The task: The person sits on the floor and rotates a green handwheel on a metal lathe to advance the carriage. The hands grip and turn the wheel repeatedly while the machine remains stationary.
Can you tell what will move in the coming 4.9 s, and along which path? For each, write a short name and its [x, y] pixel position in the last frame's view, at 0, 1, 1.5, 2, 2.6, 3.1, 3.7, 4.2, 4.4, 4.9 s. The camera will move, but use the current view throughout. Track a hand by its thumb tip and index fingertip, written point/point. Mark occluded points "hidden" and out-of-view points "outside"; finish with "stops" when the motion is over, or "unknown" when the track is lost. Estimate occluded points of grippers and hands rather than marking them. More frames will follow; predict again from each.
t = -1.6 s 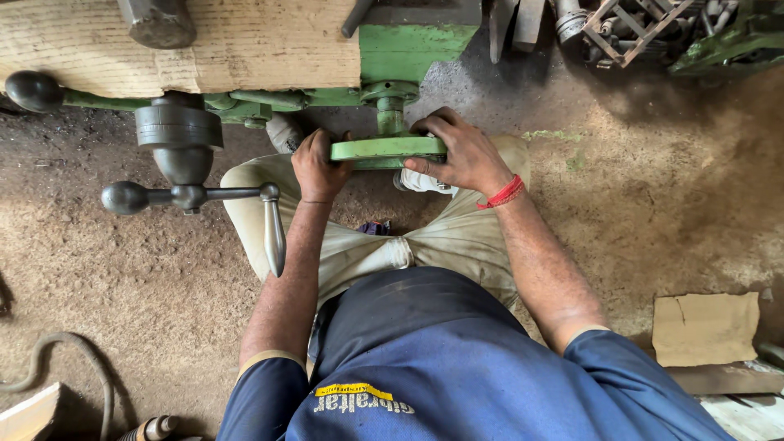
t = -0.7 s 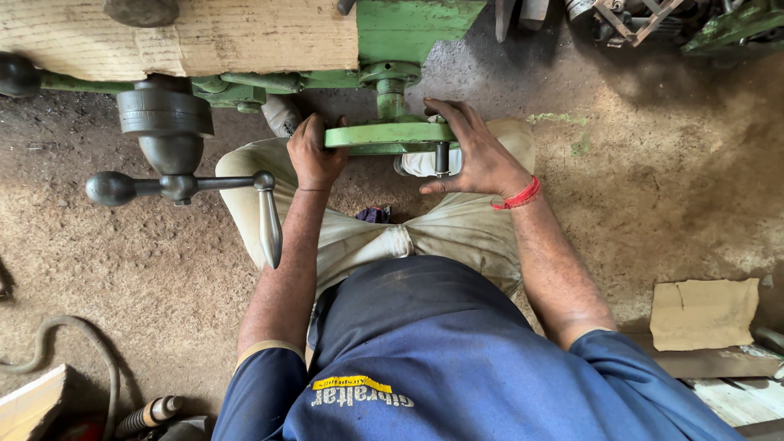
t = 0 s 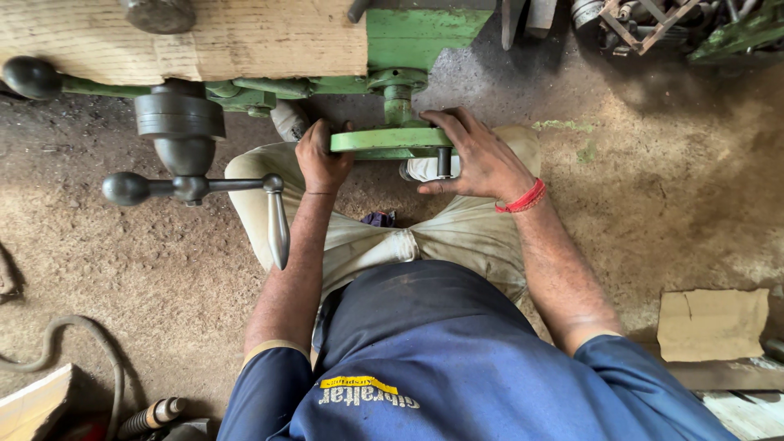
green lathe handwheel: [391, 141] [377, 141] [377, 141] [377, 140] [385, 138] [408, 136] [391, 143] [388, 148] stops
left hand: [348, 126]/[329, 137] [348, 125]/[332, 135] [350, 129]/[334, 134] [358, 143]/[342, 126] [376, 145]/[368, 121] [373, 146]/[362, 125] [362, 149]/[349, 133] [363, 133]/[347, 139] stops
right hand: [423, 196]/[427, 115] [382, 158]/[404, 126] [379, 160]/[397, 130] [380, 159]/[401, 129] [374, 156]/[395, 129] [423, 147]/[432, 115] [407, 161]/[422, 121] [404, 168]/[419, 129] stops

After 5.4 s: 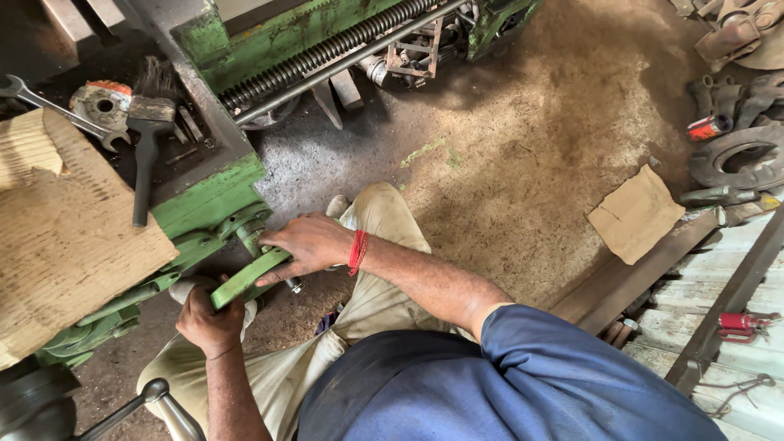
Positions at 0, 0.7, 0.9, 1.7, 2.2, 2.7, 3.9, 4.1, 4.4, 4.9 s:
green lathe handwheel: [251, 277] [245, 278] [238, 277] [230, 280] [230, 279] [223, 286] [225, 284] [225, 284] [225, 282] [228, 275]
left hand: [224, 276]/[214, 290] [220, 276]/[210, 290] [216, 278]/[205, 288] [202, 283]/[193, 299] [203, 283]/[192, 298] [204, 291]/[189, 302] [217, 300]/[192, 299] [217, 298]/[193, 300] [214, 295]/[193, 298] [219, 294]/[195, 292]
right hand: [268, 291]/[265, 243] [259, 291]/[259, 244] [251, 288]/[252, 243] [235, 296]/[239, 246] [234, 299]/[241, 247] [222, 307]/[221, 259] [225, 308]/[228, 261] [224, 307]/[228, 255] [226, 302]/[227, 253] [229, 292]/[232, 244]

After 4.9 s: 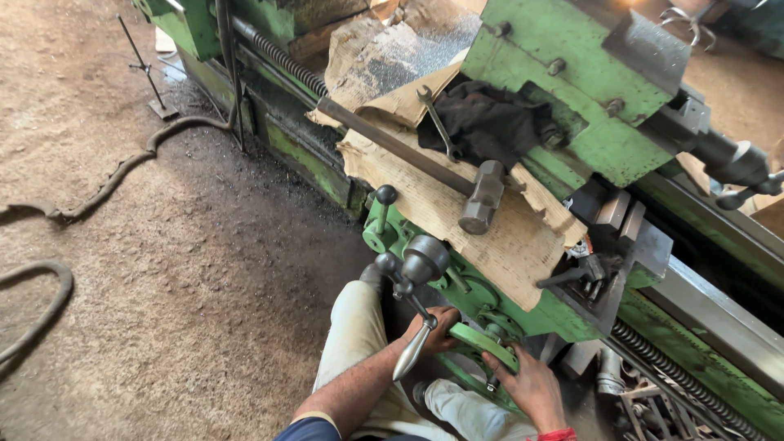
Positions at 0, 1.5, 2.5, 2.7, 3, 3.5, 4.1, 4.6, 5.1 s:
right hand: [486, 357]/[509, 345] [479, 359]/[501, 350] [478, 354]/[502, 339] [476, 354]/[499, 344] [475, 352]/[497, 341] [473, 348]/[495, 346] [470, 345]/[496, 341] [490, 361]/[501, 348] [478, 356]/[495, 356]

